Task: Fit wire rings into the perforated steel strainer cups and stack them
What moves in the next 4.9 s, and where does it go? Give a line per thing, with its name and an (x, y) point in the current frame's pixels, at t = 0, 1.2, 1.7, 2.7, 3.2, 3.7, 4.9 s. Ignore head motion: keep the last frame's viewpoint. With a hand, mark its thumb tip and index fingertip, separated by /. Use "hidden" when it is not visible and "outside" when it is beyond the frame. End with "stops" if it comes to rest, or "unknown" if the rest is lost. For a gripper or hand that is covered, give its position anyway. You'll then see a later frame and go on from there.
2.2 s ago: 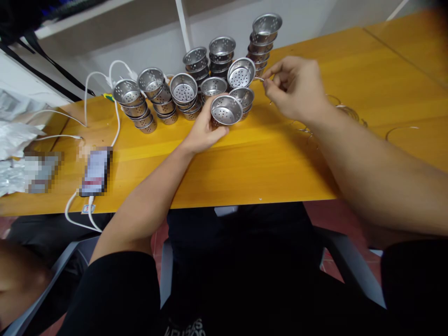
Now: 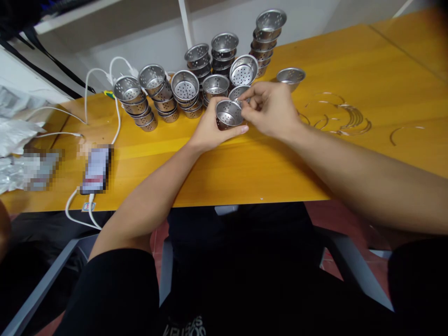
perforated steel strainer cup: (229, 114) (228, 114) (224, 112) (238, 93) stops
perforated steel strainer cup: (290, 78) (290, 78) (290, 78) (290, 78) (288, 81) hidden (223, 110)
left hand: (242, 133)/(230, 101) (237, 131)/(229, 101) (237, 127)/(227, 99) (232, 123)/(225, 99) (234, 127)/(231, 118) (234, 123)/(228, 108) (236, 124)/(222, 98)
right hand: (224, 111)/(237, 108) (237, 113)/(237, 107) (232, 129)/(229, 121) (240, 107)/(245, 99) (292, 77)/(290, 69) unknown

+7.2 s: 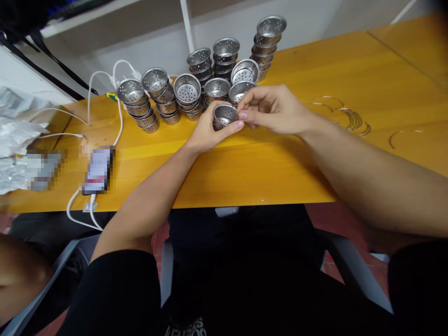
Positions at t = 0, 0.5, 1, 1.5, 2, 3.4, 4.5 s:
perforated steel strainer cup: (225, 118) (227, 118) (226, 115) (225, 114) (251, 65) (243, 80) (243, 80)
stack of steel strainer cups: (265, 52) (265, 52) (265, 52) (265, 52) (265, 52) (265, 52) (315, 60)
perforated steel strainer cup: (271, 27) (271, 27) (271, 27) (271, 27) (271, 27) (271, 27) (341, 21)
left hand: (238, 130)/(230, 109) (240, 135)/(232, 108) (236, 133)/(228, 103) (235, 132)/(229, 98) (234, 120)/(222, 92) (232, 122)/(226, 106) (228, 124)/(225, 110)
right hand: (230, 121)/(238, 115) (227, 128)/(241, 118) (230, 120)/(239, 112) (229, 140)/(233, 126) (248, 90)/(254, 84) (286, 71)/(291, 33) (289, 37)/(318, 15)

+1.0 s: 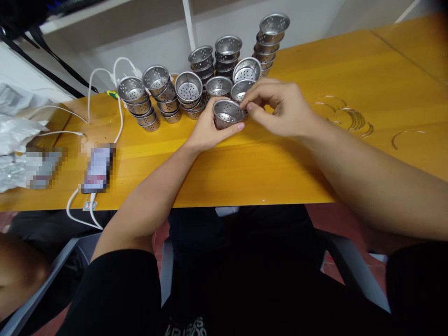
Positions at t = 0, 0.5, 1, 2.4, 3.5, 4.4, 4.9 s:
perforated steel strainer cup: (228, 114) (227, 113) (255, 63) (247, 76) stops
stack of steel strainer cups: (267, 49) (267, 49) (267, 49) (267, 49) (320, 60) stops
perforated steel strainer cup: hidden hidden hidden hidden (336, 32) (230, 121) (231, 126)
perforated steel strainer cup: (274, 24) (274, 24) (274, 24) (274, 24) (348, 17) (245, 111) (302, 60)
left hand: (238, 132)/(230, 102) (237, 132)/(231, 97) (236, 118)/(224, 90) (233, 121)/(228, 105) (230, 123)/(227, 109) (246, 142)/(240, 106) (243, 145)/(237, 120)
right hand: (232, 119)/(242, 111) (230, 139)/(235, 125) (251, 89)/(257, 82) (289, 70)/(295, 30) (294, 35)/(324, 12) (221, 131)/(229, 104) (275, 82)/(281, 59)

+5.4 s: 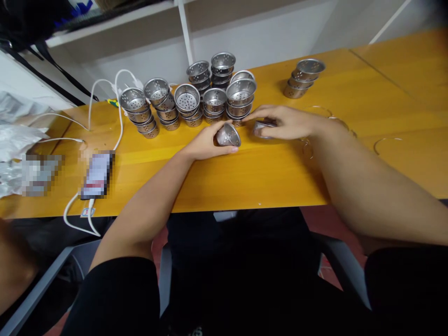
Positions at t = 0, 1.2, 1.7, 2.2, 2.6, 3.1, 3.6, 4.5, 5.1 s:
perforated steel strainer cup: (227, 136) (224, 125) (224, 126) (225, 126) (225, 125) (223, 127) (226, 124) stops
perforated steel strainer cup: (264, 129) (279, 99) stops
thin curved wire ring: hidden hidden hidden hidden (314, 56) (235, 116) (236, 116) (232, 123) (228, 124)
left hand: (237, 152)/(233, 123) (233, 139)/(223, 116) (235, 139)/(224, 117) (235, 140)/(225, 117) (234, 140)/(224, 115) (239, 142)/(228, 117) (237, 137)/(229, 111) (234, 140)/(227, 118) (233, 143)/(226, 115)
right hand: (252, 136)/(240, 126) (266, 113)/(286, 81) (308, 114)/(309, 111) unknown

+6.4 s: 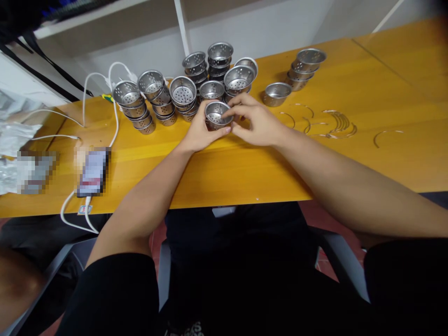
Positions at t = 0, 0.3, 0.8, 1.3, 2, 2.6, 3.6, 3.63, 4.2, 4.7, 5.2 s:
perforated steel strainer cup: (218, 115) (218, 115) (218, 117) (270, 97) (256, 107) (256, 107) (256, 107) (256, 107) (256, 107) (256, 107) (267, 105)
perforated steel strainer cup: (277, 93) (277, 93) (277, 93) (276, 92) (275, 92) (272, 73) (223, 120) stops
thin curved wire ring: hidden hidden hidden hidden hidden hidden hidden hidden (284, 119) (277, 106) (283, 103)
left hand: (228, 134)/(220, 102) (228, 135)/(220, 103) (229, 134)/(223, 108) (229, 134)/(225, 115) (228, 134)/(225, 118) (229, 135)/(226, 118) (232, 135)/(223, 110) stops
right hand: (219, 134)/(225, 123) (219, 136)/(223, 125) (219, 131)/(229, 124) (266, 106)/(280, 98) (270, 99)/(271, 92) (277, 80)/(280, 78) (295, 118)/(299, 120) (296, 119)/(299, 120) (281, 121)/(291, 118) (283, 111)/(275, 104) (288, 109)/(282, 107)

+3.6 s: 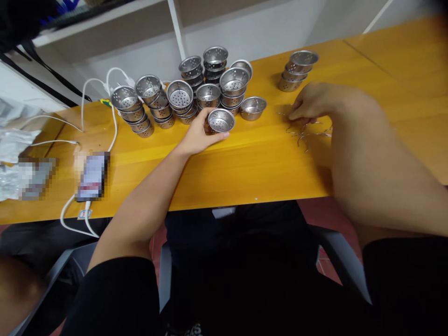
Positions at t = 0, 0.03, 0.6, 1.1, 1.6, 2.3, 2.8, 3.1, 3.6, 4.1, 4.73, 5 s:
perforated steel strainer cup: (253, 108) (253, 108) (253, 108) (253, 108) (263, 106) (265, 102) (256, 108) (253, 110) (251, 122) (237, 141) (234, 142) (244, 135)
perforated steel strainer cup: (221, 122) (220, 122) (221, 122) (221, 122) (219, 122) (220, 123) (220, 123) (220, 124) (221, 125) (229, 138) (223, 124) (219, 121)
thin curved wire ring: hidden hidden (281, 120) (273, 107) (279, 104) (281, 101) (271, 104) (269, 108) (265, 114) (252, 128) (248, 129) (255, 125)
left hand: (230, 136)/(220, 112) (230, 137)/(220, 113) (231, 137)/(221, 114) (230, 137)/(220, 112) (230, 138)/(221, 113) (229, 139)/(222, 114) (230, 139)/(222, 114) (230, 140)/(223, 115) (232, 143)/(225, 116) (234, 161)/(240, 134) (232, 144)/(230, 118) (227, 139)/(223, 110)
right hand: (292, 119)/(295, 120) (292, 119)/(295, 120) (278, 121)/(288, 118) (279, 112)/(271, 105) (284, 110)/(278, 108) (281, 107)/(283, 106) (275, 106)/(269, 106) (274, 112)/(265, 112) (264, 120)/(261, 118) (248, 130)/(248, 132) (251, 132)/(249, 134) (252, 129)/(254, 131)

